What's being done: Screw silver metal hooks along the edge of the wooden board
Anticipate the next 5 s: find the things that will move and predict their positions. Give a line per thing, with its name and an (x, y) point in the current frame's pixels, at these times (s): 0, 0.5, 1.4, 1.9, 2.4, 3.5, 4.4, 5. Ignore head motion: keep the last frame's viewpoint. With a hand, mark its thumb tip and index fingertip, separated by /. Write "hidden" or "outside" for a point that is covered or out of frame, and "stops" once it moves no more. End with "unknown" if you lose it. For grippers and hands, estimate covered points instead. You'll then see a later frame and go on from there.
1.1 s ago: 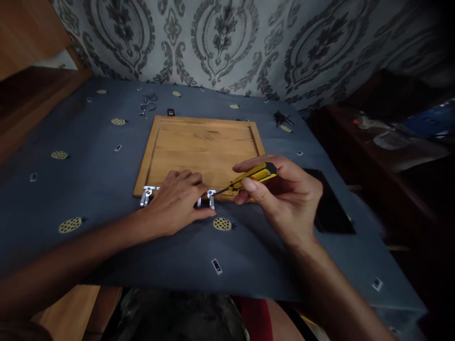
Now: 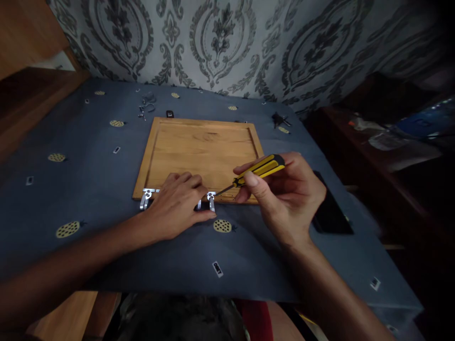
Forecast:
yellow and black screwdriver: (252, 174) (247, 175) (233, 165) (268, 165) (260, 168) (254, 173) (250, 176) (284, 168)
right hand: (242, 172)/(260, 175) (232, 176)/(247, 178) (226, 174)/(223, 163) (253, 166)/(265, 171) (244, 173)/(262, 177) (236, 180)/(254, 180) (245, 185)/(235, 178) (279, 160)/(278, 173)

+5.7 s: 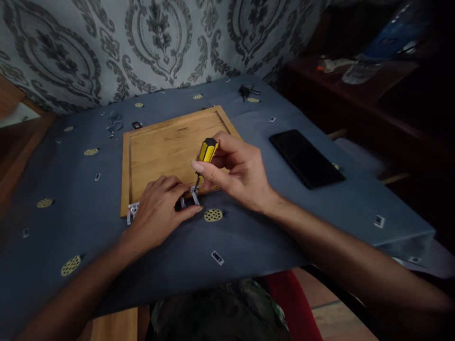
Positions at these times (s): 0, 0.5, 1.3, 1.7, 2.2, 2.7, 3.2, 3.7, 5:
yellow and black screwdriver: (205, 159) (201, 165) (200, 164) (204, 162) (208, 156) (203, 161) (204, 164) (213, 156) (206, 164)
right hand: (185, 169)/(208, 168) (184, 178)/(199, 172) (185, 180)/(194, 171) (184, 174)/(208, 173) (189, 165)/(215, 168) (184, 174)/(207, 170) (184, 185)/(203, 173) (194, 160)/(217, 165) (185, 181)/(208, 172)

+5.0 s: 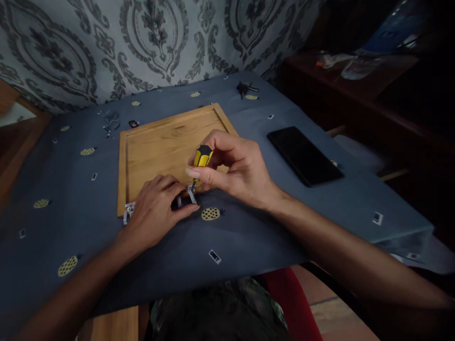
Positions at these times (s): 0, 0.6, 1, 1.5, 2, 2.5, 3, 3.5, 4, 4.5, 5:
yellow and black screwdriver: (200, 162) (205, 160) (206, 156) (204, 158) (199, 161) (201, 164) (203, 159) (203, 160) (200, 166) (216, 151) (204, 159)
right hand: (179, 180)/(202, 170) (185, 169)/(211, 165) (185, 160)/(215, 164) (183, 167)/(212, 166) (186, 169)/(197, 171) (182, 177)/(198, 170) (185, 162)/(204, 164) (185, 166)/(203, 168) (181, 179)/(203, 174) (195, 149)/(228, 162) (189, 160)/(212, 166)

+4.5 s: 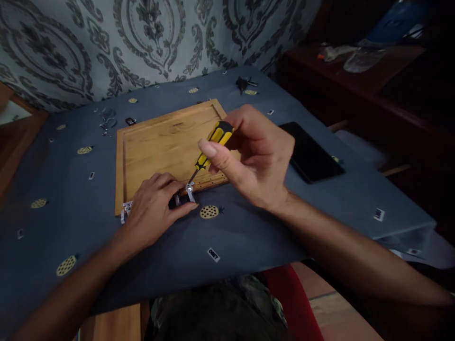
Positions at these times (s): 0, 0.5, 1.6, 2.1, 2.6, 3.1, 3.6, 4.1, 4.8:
yellow and black screwdriver: (213, 147) (201, 156) (200, 161) (206, 153) (200, 158) (195, 161) (216, 145) (203, 156) (195, 164)
right hand: (191, 146)/(226, 158) (185, 157)/(209, 164) (179, 171)/(207, 172) (187, 154)/(216, 164) (180, 164)/(204, 169) (179, 169)/(204, 174) (193, 144)/(223, 158) (185, 158)/(211, 167) (180, 172)/(193, 175)

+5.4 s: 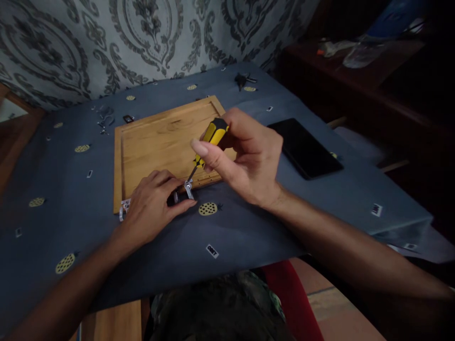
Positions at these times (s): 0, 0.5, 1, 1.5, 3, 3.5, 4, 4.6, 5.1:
yellow and black screwdriver: (208, 142) (199, 152) (195, 151) (196, 154) (199, 170) (200, 153) (197, 156) (190, 160) (193, 161)
right hand: (187, 144)/(221, 157) (180, 155)/(207, 164) (177, 159)/(193, 164) (173, 166)/(201, 167) (177, 177)/(197, 177) (185, 154)/(202, 163) (180, 161)/(196, 166) (174, 172)/(184, 171) (169, 173)/(200, 172)

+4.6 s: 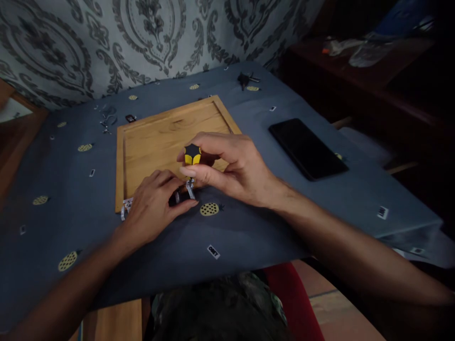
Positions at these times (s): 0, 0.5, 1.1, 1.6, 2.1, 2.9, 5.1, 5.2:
yellow and black screwdriver: (192, 160) (195, 161) (204, 148) (199, 153) (196, 154) (193, 155) hidden hidden
right hand: (176, 173)/(186, 171) (171, 173)/(202, 173) (188, 149)/(209, 162) (182, 155)/(200, 165) unknown

